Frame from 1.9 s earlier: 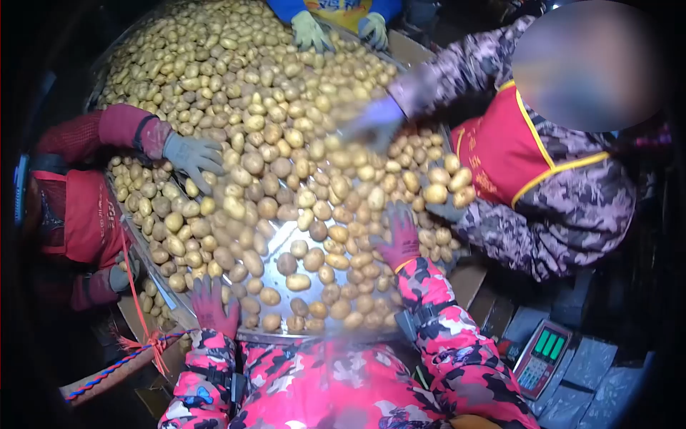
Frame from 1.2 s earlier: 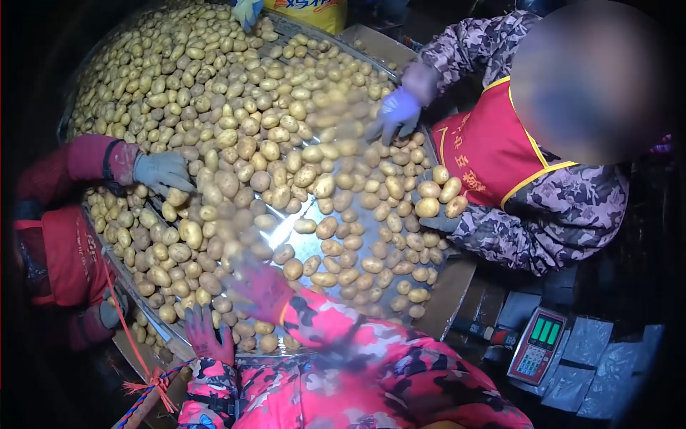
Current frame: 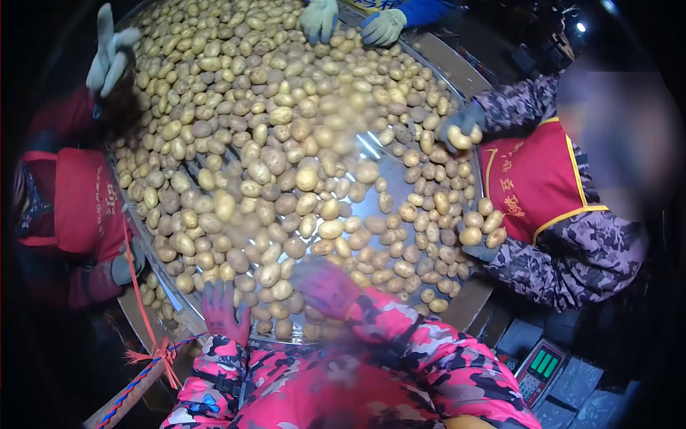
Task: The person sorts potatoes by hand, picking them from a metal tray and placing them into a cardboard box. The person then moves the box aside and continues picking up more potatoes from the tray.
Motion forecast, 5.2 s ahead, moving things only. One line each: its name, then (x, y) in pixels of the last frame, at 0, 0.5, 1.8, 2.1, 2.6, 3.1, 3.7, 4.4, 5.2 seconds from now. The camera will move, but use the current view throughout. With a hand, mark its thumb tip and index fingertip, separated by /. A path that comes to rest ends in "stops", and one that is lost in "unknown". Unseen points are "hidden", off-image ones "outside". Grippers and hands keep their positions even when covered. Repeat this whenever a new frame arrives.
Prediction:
handful of small potatoes: hidden hidden hidden hidden (272, 271) (260, 306) (259, 312) (256, 314) (277, 331)
left hand: (245, 311)/(228, 283) (246, 307)/(228, 281) (238, 307)/(221, 280) (239, 308)/(223, 285) (248, 283)/(266, 268) (271, 306)/(276, 291) (264, 309)/(270, 301) (265, 312)/(270, 309) (283, 328)/(292, 325)
right hand: (305, 300)/(293, 280) (285, 202)/(293, 170) (325, 193)/(316, 186) (327, 204)/(315, 191) (279, 274)/(271, 248) (268, 213)/(274, 200) (342, 204)/(343, 185) (355, 223)/(344, 220) (385, 293)/(382, 286)

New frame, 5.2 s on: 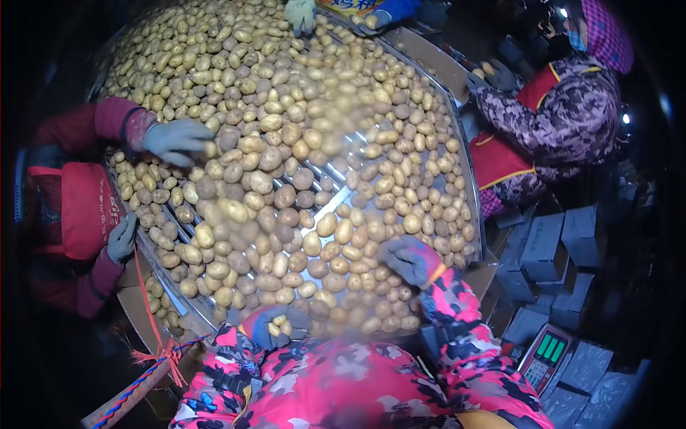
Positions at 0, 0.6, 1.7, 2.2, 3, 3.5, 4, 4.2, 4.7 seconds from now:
handful of small potatoes: (279, 326) (290, 288) (251, 333) (266, 331) hidden hidden hidden hidden hidden
left hand: (285, 321)/(297, 320) (291, 273)/(308, 264) (248, 333)/(262, 317) (257, 320)/(280, 313) (209, 380)/(211, 375) (257, 384)/(260, 384) outside (473, 424)/(494, 411) (259, 321)/(269, 324)
right hand: (393, 262)/(388, 255) (465, 328)/(473, 315) (327, 198)/(321, 177) (307, 290)/(299, 259) (349, 288)/(344, 275) (392, 322)/(386, 310) (427, 334)/(428, 321) (432, 336)/(434, 325) (451, 269)/(467, 256)

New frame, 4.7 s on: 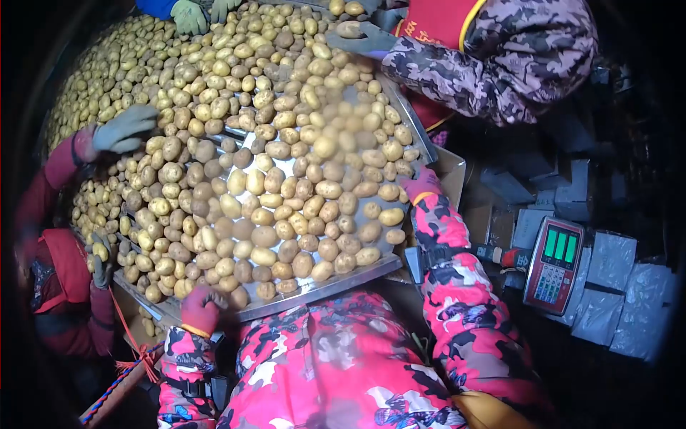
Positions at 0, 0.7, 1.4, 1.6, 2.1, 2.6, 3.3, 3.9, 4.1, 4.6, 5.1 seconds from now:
left hand: (211, 302)/(220, 302) (215, 300)/(220, 300) (214, 300)/(220, 300) (215, 300)/(220, 300) (216, 300)/(220, 299) (215, 300)/(220, 299) (216, 303)/(221, 300) (215, 302)/(221, 300) (212, 301)/(220, 300) (218, 304)/(222, 298) (317, 282)/(321, 249)
right hand: (401, 181)/(417, 162) (397, 186)/(388, 177) (427, 296)/(425, 293) (434, 270)/(441, 255) (317, 201)/(327, 180) (389, 207)/(383, 192) (382, 243)/(390, 216) (369, 250)/(367, 217) (376, 250)/(379, 220) (347, 218)/(347, 186) (386, 247)/(396, 212)

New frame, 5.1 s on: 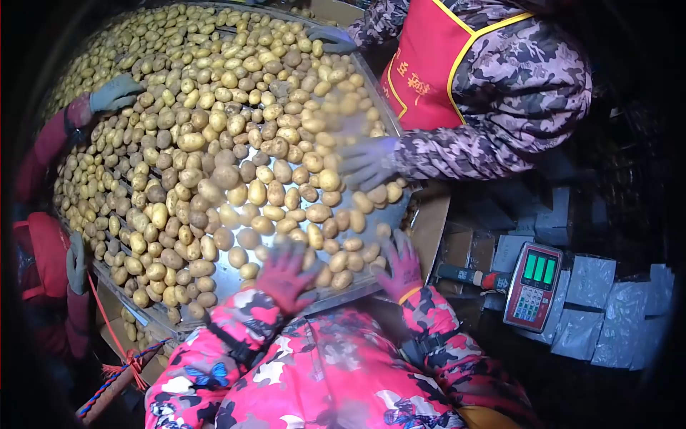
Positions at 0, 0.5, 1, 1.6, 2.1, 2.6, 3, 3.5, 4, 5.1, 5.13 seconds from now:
left hand: (310, 298)/(317, 266) (227, 307)/(216, 279) (225, 305)/(214, 280) (223, 304)/(214, 280) (223, 304)/(214, 281) (273, 302)/(273, 271) (238, 192)/(232, 160) (211, 312)/(200, 290) (242, 302)/(233, 278) (218, 320)/(191, 284) (217, 320)/(190, 285)
right hand: (376, 267)/(388, 235) (282, 213)/(287, 176) (344, 277)/(336, 250) (365, 250)/(363, 225) (306, 274)/(290, 242) (352, 310)/(346, 286) (349, 307)/(339, 284) (350, 303)/(346, 281) (311, 251)/(316, 224) (270, 255)/(258, 228) (270, 255)/(259, 229)

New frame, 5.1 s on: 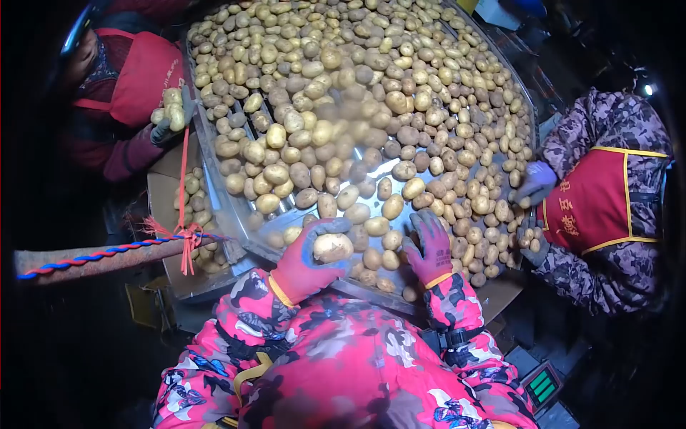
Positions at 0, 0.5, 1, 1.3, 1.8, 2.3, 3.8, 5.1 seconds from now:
large pale potato: (332, 248) (257, 272) hidden hidden hidden hidden hidden hidden
left hand: (348, 273)/(340, 224) (244, 261)/(256, 256) (207, 272)/(223, 261) (308, 205)/(299, 174) (354, 266)/(368, 242) (294, 227)/(287, 196) (297, 227)/(290, 196) (241, 269)/(240, 257)
right hand: (405, 245)/(413, 218) (396, 241)/(397, 221) (403, 254)/(408, 233) (426, 300)/(434, 281) (445, 303)/(465, 283) (489, 191)/(502, 182) (374, 157)/(374, 143) (377, 261)/(375, 237)

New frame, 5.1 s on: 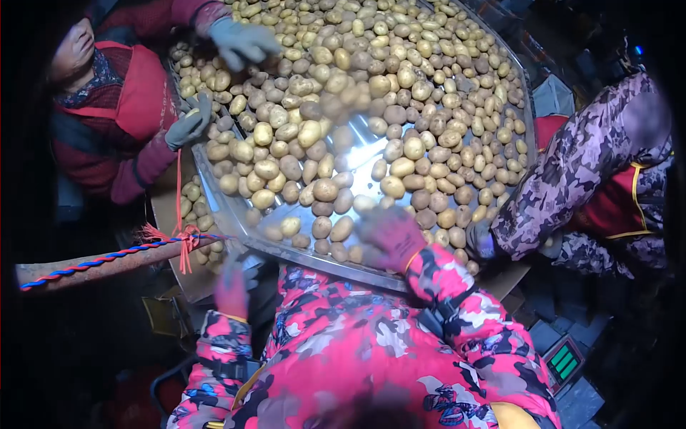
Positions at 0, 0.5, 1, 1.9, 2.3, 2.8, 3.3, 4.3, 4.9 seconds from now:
pair of large brown potatoes: hidden hidden hidden (402, 196) (378, 202) (343, 210) (213, 280) hidden hidden
left hand: (239, 266)/(238, 255) (282, 133)/(266, 110) (352, 241)/(359, 211) (282, 218)/(267, 186) (279, 216)/(265, 190) (291, 217)/(300, 201) (188, 271)/(199, 263) (265, 163)/(253, 145) (281, 216)/(270, 193)
right hand: (371, 245)/(366, 220) (428, 293)/(441, 261) (429, 293)/(445, 266) (399, 187)/(394, 184) (328, 162)/(341, 149) (370, 178)/(339, 186) (343, 161)/(343, 134) (422, 261)/(435, 236) (422, 273)/(434, 243)

